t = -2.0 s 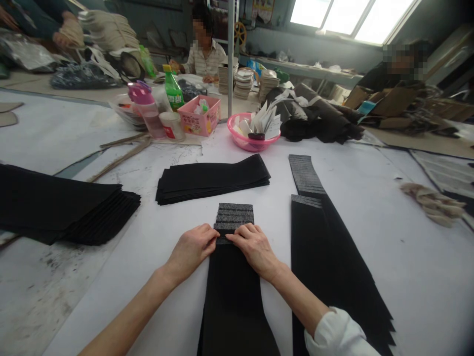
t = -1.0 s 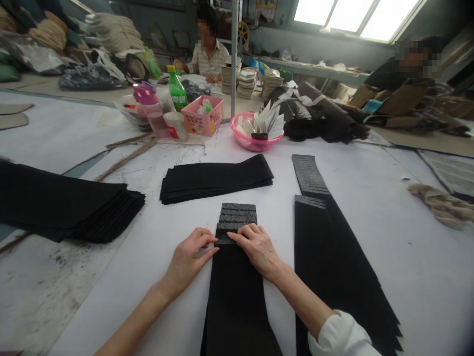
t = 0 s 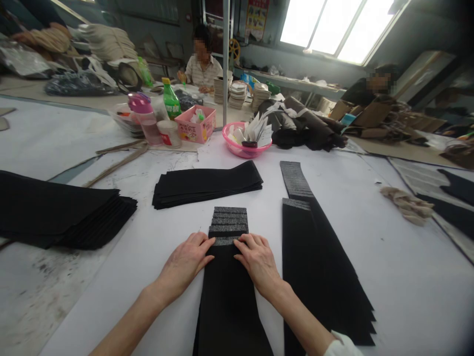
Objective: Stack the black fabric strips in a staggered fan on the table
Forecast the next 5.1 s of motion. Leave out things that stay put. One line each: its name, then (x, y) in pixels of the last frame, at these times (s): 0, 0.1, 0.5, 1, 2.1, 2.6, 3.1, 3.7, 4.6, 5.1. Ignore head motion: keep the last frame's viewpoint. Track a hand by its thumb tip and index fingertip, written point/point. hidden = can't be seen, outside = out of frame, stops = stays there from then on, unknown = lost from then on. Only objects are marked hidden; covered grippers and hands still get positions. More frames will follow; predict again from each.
black fabric strip with glued ends: (229, 297) (228, 298) (223, 302) (225, 314) (288, 265) (258, 284) (223, 307) (227, 303) (226, 290) (227, 290)
left hand: (210, 255)/(216, 242) (210, 255)/(216, 241) (207, 255)/(207, 242) (200, 256)/(206, 248) (211, 276)/(217, 253) (209, 281)/(217, 273) (216, 293)/(223, 279) (218, 289)/(223, 279) (210, 254)/(202, 271) (210, 254)/(202, 270)
right hand: (237, 256)/(233, 243) (237, 256)/(234, 243) (228, 274)/(226, 263) unknown

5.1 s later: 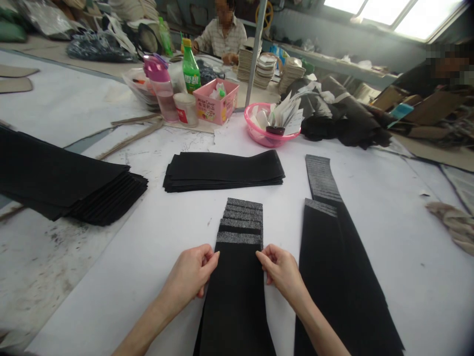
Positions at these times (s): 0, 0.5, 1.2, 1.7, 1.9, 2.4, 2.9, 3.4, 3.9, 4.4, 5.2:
black fabric strip with glued ends: (236, 297) (235, 298) (238, 296) (237, 296) (237, 296) (237, 297) (236, 298) (237, 301) (239, 309) stops
left hand: (220, 253)/(210, 269) (222, 253)/(211, 269) (222, 254)/(213, 267) (224, 254)/(213, 267) (224, 254)/(213, 268) (222, 253)/(213, 266) (223, 254)/(212, 269) (221, 255)/(212, 265) (222, 259)/(238, 251) (231, 253)/(236, 252) (227, 244)/(231, 241)
right hand: (259, 251)/(263, 264) (260, 252)/(264, 264) (262, 253)/(264, 263) (262, 251)/(264, 263) (262, 253)/(264, 263) (262, 251)/(263, 262) (263, 253)/(263, 262) (262, 253)/(263, 262) (265, 250)/(269, 250) (241, 242)/(245, 236) (242, 242)/(238, 240)

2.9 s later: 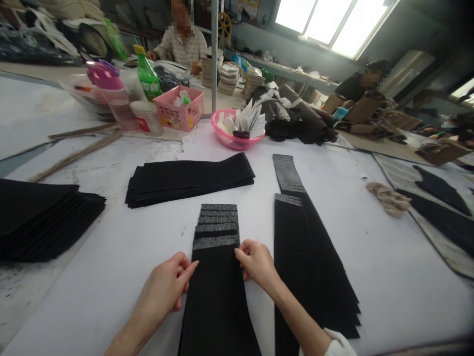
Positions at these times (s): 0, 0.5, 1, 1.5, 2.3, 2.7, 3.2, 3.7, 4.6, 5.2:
black fabric strip with glued ends: (216, 300) (217, 303) (218, 309) (217, 313) (216, 311) (216, 309) (217, 312) (219, 312) (222, 307) (221, 303)
left hand: (199, 260)/(190, 278) (197, 261)/(189, 274) (198, 265)/(215, 254) (207, 257)/(212, 255) (203, 249)/(207, 245) (200, 252)/(208, 241) (198, 256)/(211, 242) (205, 253)/(216, 241) (211, 251)/(227, 239) (217, 253)/(233, 241)
right hand: (240, 251)/(241, 259) (239, 251)/(240, 259) (240, 247)/(243, 246) (217, 245)/(220, 238) (217, 244)/(213, 243) (218, 246)/(210, 242) (221, 246)/(215, 243) (225, 246)/(220, 244) (237, 245)/(231, 242) (243, 244)/(239, 241)

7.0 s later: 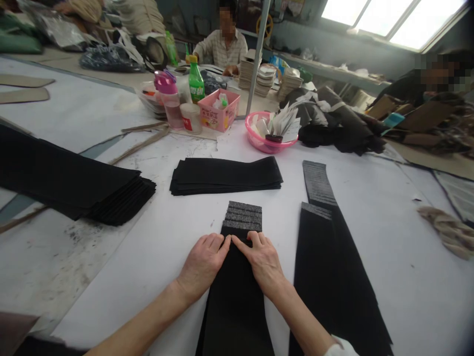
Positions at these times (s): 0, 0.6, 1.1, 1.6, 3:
black fabric strip with glued ends: (236, 299) (236, 297) (235, 308) (233, 325) (228, 355)
left hand: (221, 249)/(231, 238) (218, 250)/(225, 238) (221, 251)/(219, 250) (226, 256)/(225, 259) (218, 274)/(221, 276)
right hand: (247, 249)/(233, 235) (247, 249)/(234, 234) (244, 246)/(246, 243) (245, 256)/(247, 259) (259, 272)/(260, 278)

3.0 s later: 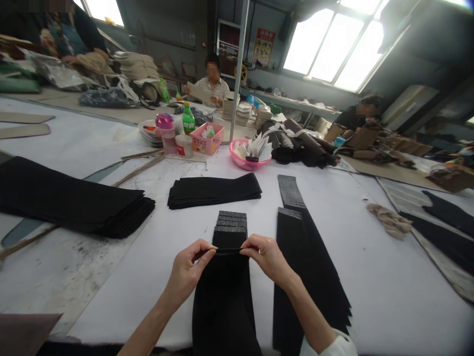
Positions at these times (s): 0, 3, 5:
black fabric strip with glued ends: (224, 302) (214, 187) (214, 187)
black fabric strip with glued ends: hidden (231, 240) (229, 283)
left hand: (214, 251)/(216, 255) (186, 179)/(180, 178) (211, 282)/(218, 283)
right hand: (242, 249)/(243, 253) (259, 181)/(259, 183) unknown

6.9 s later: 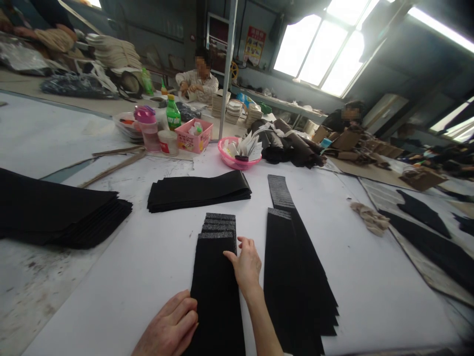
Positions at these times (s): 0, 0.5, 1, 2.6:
left hand: (193, 320)/(198, 323) (192, 319)/(196, 322) (191, 325)/(195, 327) (213, 331)/(220, 302)
right hand: (230, 251)/(237, 241) (224, 247)/(232, 249) unknown

